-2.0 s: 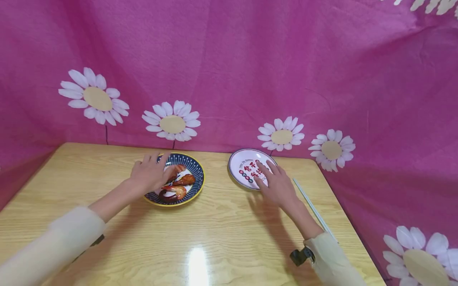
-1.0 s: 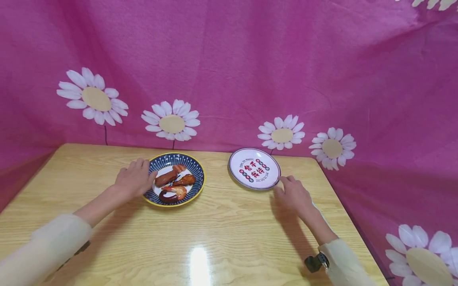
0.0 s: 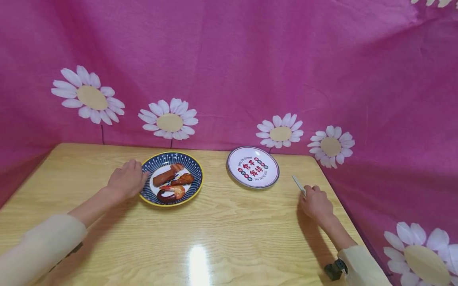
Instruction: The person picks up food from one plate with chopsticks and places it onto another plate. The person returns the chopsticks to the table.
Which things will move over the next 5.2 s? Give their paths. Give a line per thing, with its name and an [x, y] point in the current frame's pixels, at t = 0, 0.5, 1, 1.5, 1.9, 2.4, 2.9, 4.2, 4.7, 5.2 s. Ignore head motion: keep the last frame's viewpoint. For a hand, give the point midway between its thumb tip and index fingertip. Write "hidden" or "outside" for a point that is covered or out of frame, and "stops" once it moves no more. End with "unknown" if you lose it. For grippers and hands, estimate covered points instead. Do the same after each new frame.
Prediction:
pair of pale chopsticks: [313, 207] [313, 207] [314, 207] [313, 208] [314, 207] [314, 207] [314, 206] [309, 197] [289, 188] [275, 188]
right hand: [303, 191] [311, 201] [314, 205] [314, 206] [314, 206] [315, 207] [315, 207] [308, 196] [289, 184] [272, 186]

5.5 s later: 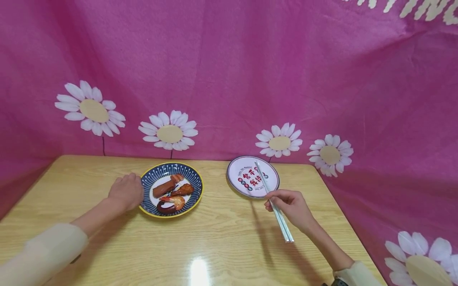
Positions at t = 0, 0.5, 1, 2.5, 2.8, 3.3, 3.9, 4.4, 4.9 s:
pair of pale chopsticks: [273, 202] [273, 199] [277, 190] [251, 181] [240, 177] [228, 175] [214, 178] [203, 181] [198, 183]
right hand: [270, 196] [269, 193] [271, 190] [251, 175] [242, 172] [230, 169] [215, 172] [205, 175] [200, 178]

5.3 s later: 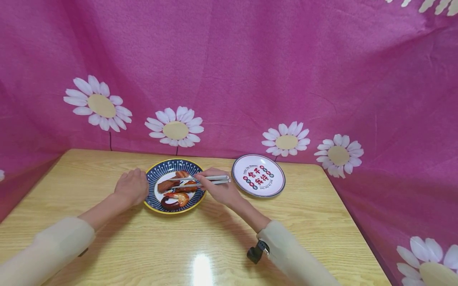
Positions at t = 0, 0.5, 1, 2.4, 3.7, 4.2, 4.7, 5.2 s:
pair of pale chopsticks: [200, 181] [196, 179] [196, 177] [233, 163] [275, 170] [277, 174] stops
oblong brown piece of meat: [167, 185] [167, 184] [170, 183] [199, 162] [242, 166] [247, 172] stops
right hand: [200, 176] [195, 173] [196, 170] [234, 157] [275, 163] [277, 166] stops

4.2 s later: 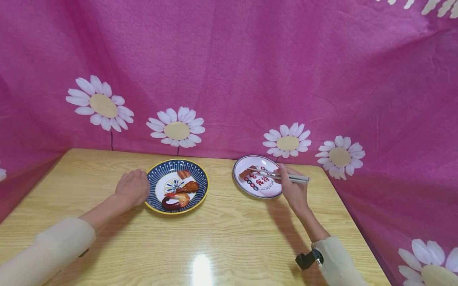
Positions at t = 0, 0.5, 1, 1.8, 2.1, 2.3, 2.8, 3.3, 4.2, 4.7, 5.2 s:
pair of pale chopsticks: [278, 175] [277, 177] [277, 177] [276, 176] [280, 177] [282, 177] [284, 177] [275, 172] [253, 174] [246, 176] [236, 177]
right hand: [278, 167] [277, 169] [277, 169] [276, 169] [279, 169] [280, 170] [283, 169] [275, 164] [253, 167] [246, 168] [238, 170]

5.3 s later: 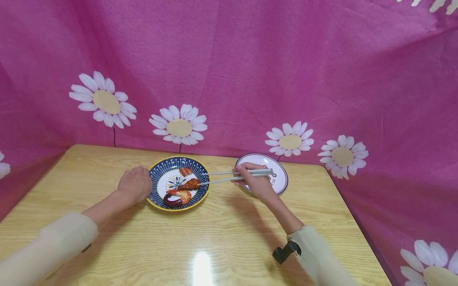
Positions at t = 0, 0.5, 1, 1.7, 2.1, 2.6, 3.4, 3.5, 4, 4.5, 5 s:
pair of pale chopsticks: [236, 176] [229, 176] [225, 178] [224, 180] [224, 180] [231, 177] [248, 168] [251, 168] [265, 167] [273, 167] [276, 167]
glazed chicken drumstick: [190, 184] [190, 184] [190, 184] [191, 184] [191, 184] [198, 179] [212, 165] [215, 164] [228, 161] [239, 160] [244, 160]
right hand: [238, 168] [232, 169] [228, 169] [229, 170] [231, 169] [238, 166] [255, 160] [257, 159] [270, 158] [278, 158] [281, 159]

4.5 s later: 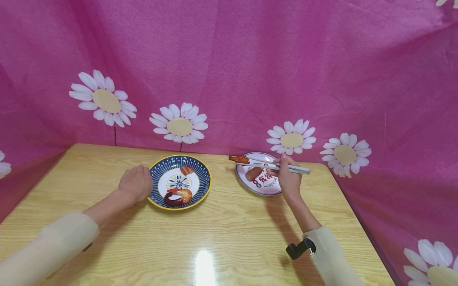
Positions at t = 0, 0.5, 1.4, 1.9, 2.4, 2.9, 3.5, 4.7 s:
pair of pale chopsticks: [274, 166] [278, 165] [280, 167] [281, 167] [281, 166] [282, 166] [282, 166] [265, 159]
glazed chicken drumstick: [240, 159] [245, 159] [251, 161] [252, 161] stops
right hand: [279, 157] [282, 158] [285, 158] [286, 158] [287, 157] [288, 156] [289, 157] [267, 152]

